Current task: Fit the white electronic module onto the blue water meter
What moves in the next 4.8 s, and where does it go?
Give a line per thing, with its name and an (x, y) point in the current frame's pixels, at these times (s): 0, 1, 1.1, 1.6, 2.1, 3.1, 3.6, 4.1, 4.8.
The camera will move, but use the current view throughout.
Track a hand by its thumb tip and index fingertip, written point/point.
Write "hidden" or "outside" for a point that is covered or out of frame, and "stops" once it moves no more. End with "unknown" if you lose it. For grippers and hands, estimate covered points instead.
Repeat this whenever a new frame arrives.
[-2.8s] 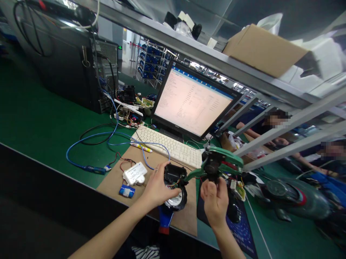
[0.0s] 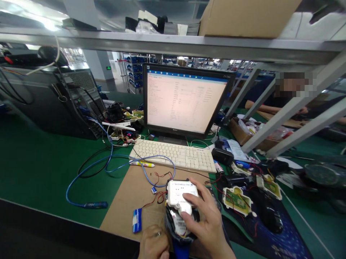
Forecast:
blue cable with probe end: (96, 205) (96, 205) (96, 205) (96, 205) (96, 205) (61, 216) (68, 210) (79, 200) (173, 177)
left hand: (165, 256)/(165, 256) (165, 255)/(167, 258) (165, 255)/(166, 258) outside (88, 214)/(88, 200) (61, 219)/(59, 213) (68, 212)/(61, 211) (77, 204)/(75, 194) (173, 182)/(169, 164)

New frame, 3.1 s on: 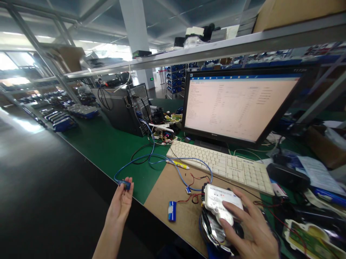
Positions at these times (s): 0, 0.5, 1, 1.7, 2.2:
blue cable with probe end: (124, 184) (128, 182) (135, 177) (213, 179) (218, 180)
left hand: (124, 187)/(124, 182) (128, 183)/(126, 181) (133, 179)/(133, 172) (214, 183)/(210, 165) (219, 187)/(218, 170)
right hand: (224, 218)/(225, 206) (225, 218)/(225, 207) (224, 218)/(225, 206) (223, 218)/(230, 202) (223, 216)/(230, 201)

